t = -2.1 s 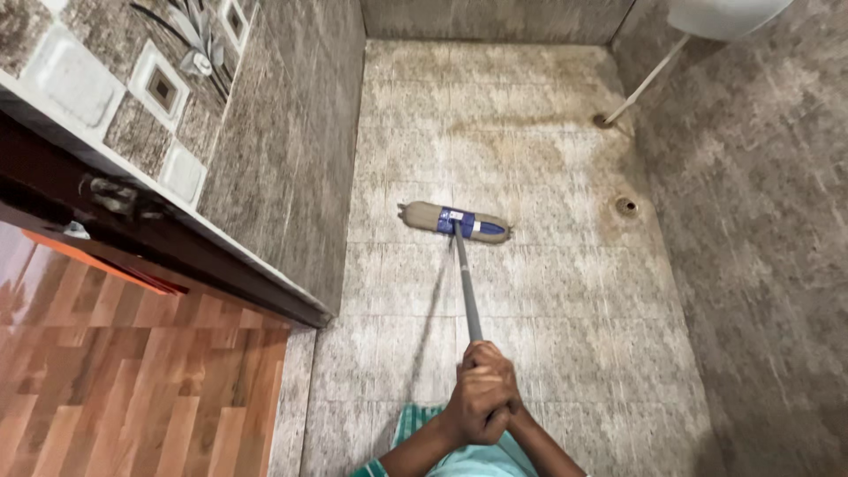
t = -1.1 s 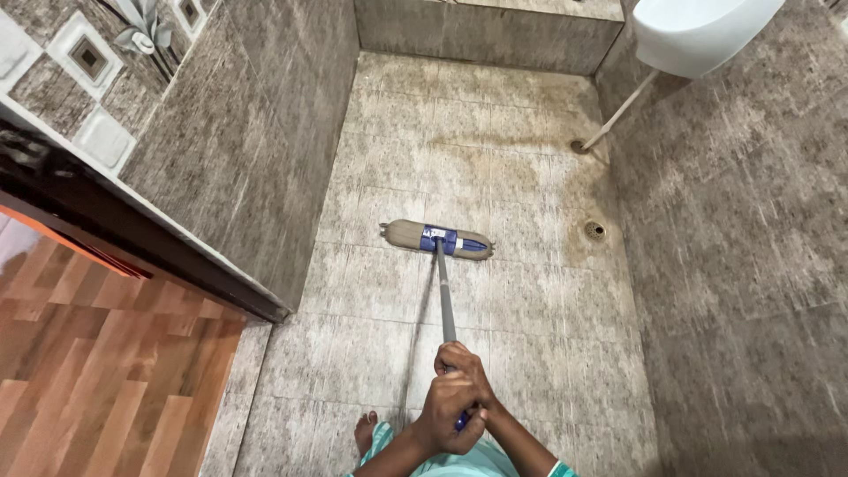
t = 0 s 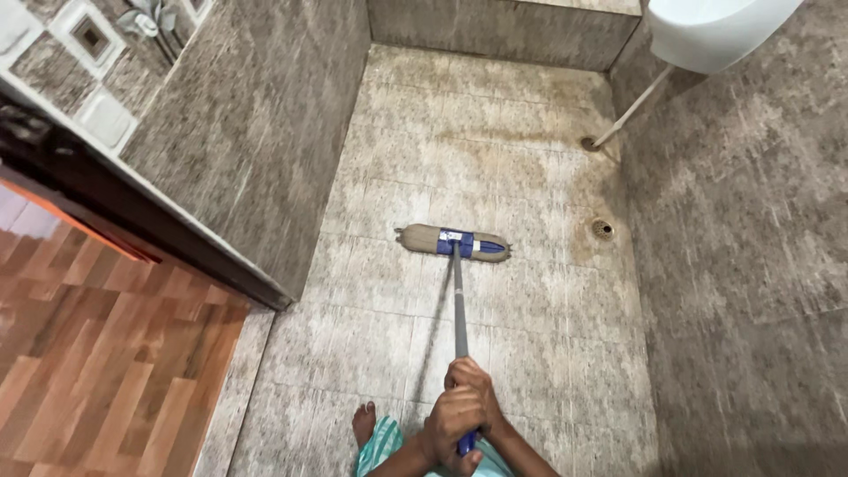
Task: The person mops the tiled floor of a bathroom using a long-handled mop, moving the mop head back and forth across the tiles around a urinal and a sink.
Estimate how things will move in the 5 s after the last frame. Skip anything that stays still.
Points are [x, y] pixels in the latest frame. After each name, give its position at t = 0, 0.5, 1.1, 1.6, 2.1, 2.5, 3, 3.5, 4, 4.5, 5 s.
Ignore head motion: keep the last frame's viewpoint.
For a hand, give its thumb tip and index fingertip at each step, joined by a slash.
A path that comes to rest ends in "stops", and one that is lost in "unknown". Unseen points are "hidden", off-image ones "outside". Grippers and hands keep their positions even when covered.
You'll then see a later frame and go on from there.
long-handled blue and grey flat mop: [458, 289] [459, 260] [474, 286] [476, 286] [492, 306] [496, 273] [510, 294] [514, 273] [524, 293] [527, 233] [525, 196]
left hand: [482, 453]/[481, 427] [461, 398]/[460, 363] [480, 435]/[488, 414] [459, 415]/[460, 391] outside/[501, 468] [480, 416]/[487, 403] [516, 440]/[513, 431] [501, 415]/[506, 407] [526, 442]/[517, 428] [507, 358]/[507, 345] [498, 312]/[494, 301]
right hand: [448, 387]/[456, 387] [438, 364]/[443, 356] [450, 375]/[452, 373] [440, 374]/[446, 370] [468, 408]/[476, 410] [475, 363]/[465, 369] [485, 383]/[486, 383] [479, 374]/[484, 369] [489, 380]/[493, 382] [487, 318]/[493, 318] [482, 274]/[486, 280]

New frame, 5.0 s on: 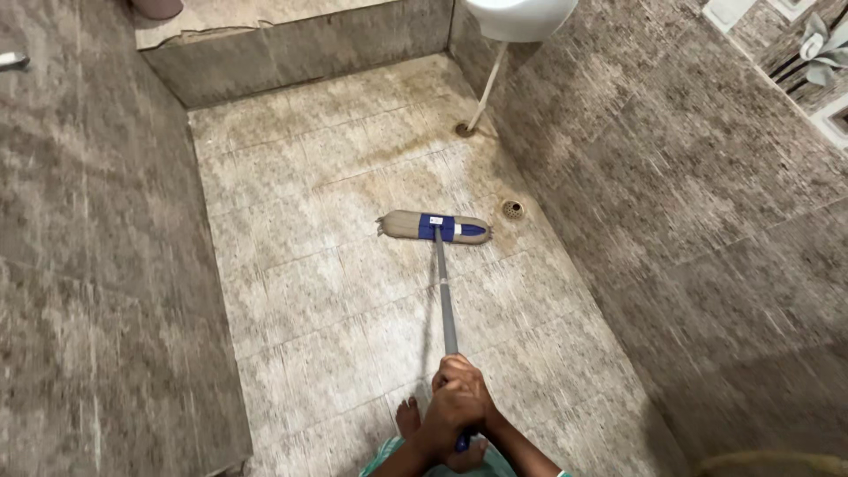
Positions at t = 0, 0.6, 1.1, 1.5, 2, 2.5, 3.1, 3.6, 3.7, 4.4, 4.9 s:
long-handled blue and grey flat mop: [444, 280] [440, 236] [441, 253] [449, 227] [471, 243] [493, 228] [498, 225] [503, 233] [504, 238] [497, 223] [516, 222]
left hand: [480, 446]/[470, 433] [470, 355]/[461, 346] [467, 397]/[458, 382] [483, 334]/[480, 311] [625, 466]/[643, 435] outside [559, 327]/[553, 321] [575, 344]/[559, 335] [570, 352]/[557, 345] [547, 335]/[539, 332] [576, 343]/[570, 338]
right hand: [440, 388]/[446, 389] [439, 318]/[445, 316] [431, 343]/[441, 343] [464, 304]/[459, 303] [474, 336]/[486, 335] [506, 302]/[516, 303] [494, 332]/[501, 326] [505, 331]/[507, 317] [518, 333]/[518, 316] [495, 308]/[501, 306] [518, 319]/[524, 315]

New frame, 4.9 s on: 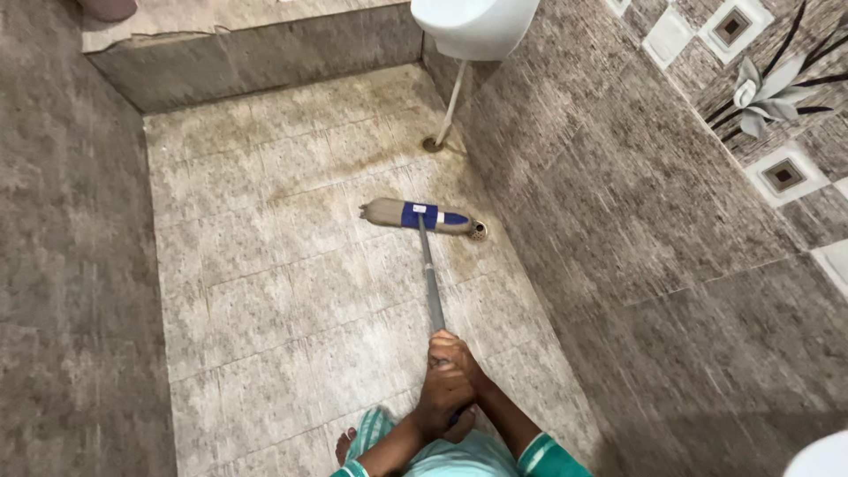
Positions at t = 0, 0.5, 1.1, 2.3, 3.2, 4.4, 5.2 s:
long-handled blue and grey flat mop: [429, 266] [431, 202] [422, 148] [498, 322] [461, 380] [457, 337] outside
left hand: [470, 412]/[464, 406] [460, 338]/[456, 325] [450, 217]/[440, 216] outside outside [468, 475]/[471, 433] outside
right hand: [430, 370]/[438, 366] [434, 308]/[439, 306] [422, 228]/[429, 229] [499, 433]/[501, 425] outside [434, 428]/[444, 425] outside

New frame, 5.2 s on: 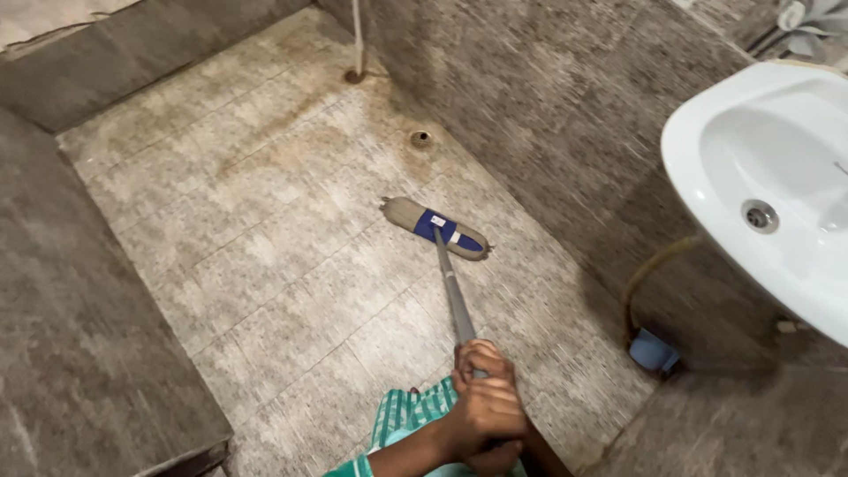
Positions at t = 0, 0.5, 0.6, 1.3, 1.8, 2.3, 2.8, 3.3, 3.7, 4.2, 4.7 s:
long-handled blue and grey flat mop: [449, 274] [458, 251] [464, 258] [512, 358] [512, 332] [522, 348] [511, 272] [517, 337] [510, 308] [514, 314] [520, 312]
left hand: [518, 448]/[497, 439] [491, 403]/[491, 391] [507, 405]/[505, 394] outside outside outside [529, 420]/[532, 398] outside outside/[537, 471] outside outside
right hand: [455, 373]/[472, 362] [459, 358]/[469, 352] [469, 355]/[479, 355] [510, 458]/[526, 472] [504, 435]/[517, 440] [511, 453]/[523, 460] [498, 361]/[508, 365] [509, 437]/[522, 444] [495, 407]/[507, 413] [497, 422]/[510, 427] [503, 410]/[519, 422]

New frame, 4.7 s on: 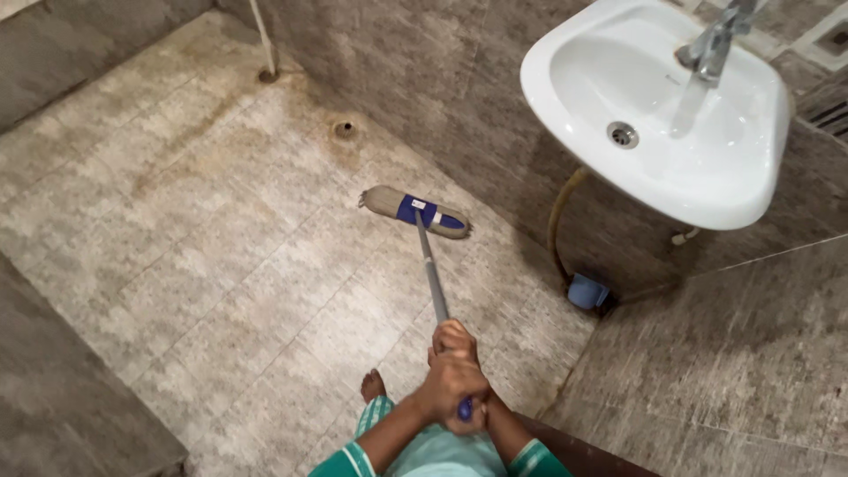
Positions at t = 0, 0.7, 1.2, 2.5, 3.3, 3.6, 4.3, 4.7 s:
long-handled blue and grey flat mop: [429, 260] [435, 291] [436, 274] [416, 257] [399, 267] [395, 275] [380, 261] [377, 277]
left hand: [477, 410]/[469, 403] [492, 463]/[478, 453] [483, 427]/[478, 419] [458, 395]/[461, 387] [459, 421]/[453, 390] [467, 414]/[459, 385] [450, 405]/[446, 377] [454, 406]/[447, 383]
right hand: [429, 356]/[445, 363] [440, 395]/[454, 391] [436, 370]/[447, 368] [418, 347]/[428, 344] [413, 356]/[423, 355] [415, 354]/[425, 352] [403, 354]/[410, 353] [404, 361]/[408, 356]

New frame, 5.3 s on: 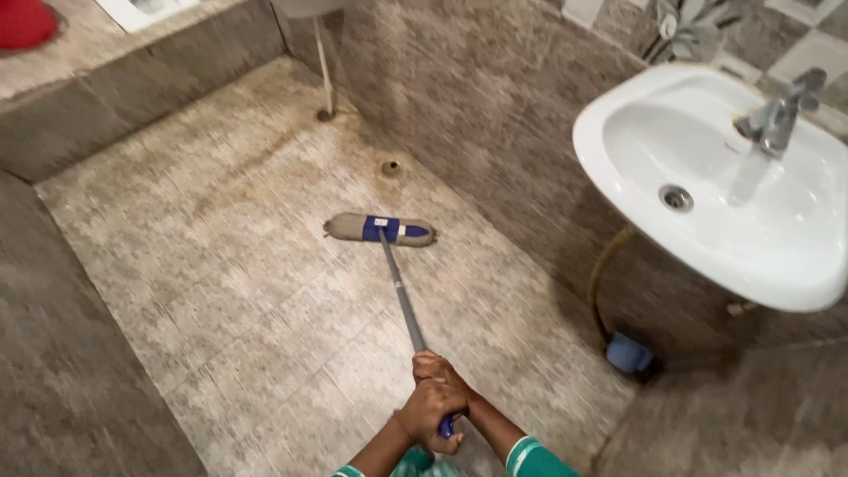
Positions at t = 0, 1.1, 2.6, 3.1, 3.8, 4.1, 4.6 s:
long-handled blue and grey flat mop: [398, 282] [377, 245] [388, 256] [399, 273] [381, 270] [368, 263] [334, 240]
left hand: [458, 439]/[455, 418] [457, 354]/[449, 338] [517, 331]/[500, 319] [544, 350]/[521, 343] [508, 321]/[487, 319] [488, 322]/[467, 320] [439, 298]/[423, 292]
right hand: [415, 390]/[425, 388] [410, 327]/[418, 320] [452, 322]/[456, 319] [460, 344]/[468, 338] [435, 333]/[443, 324] [425, 328]/[425, 321] [398, 303]/[394, 292]

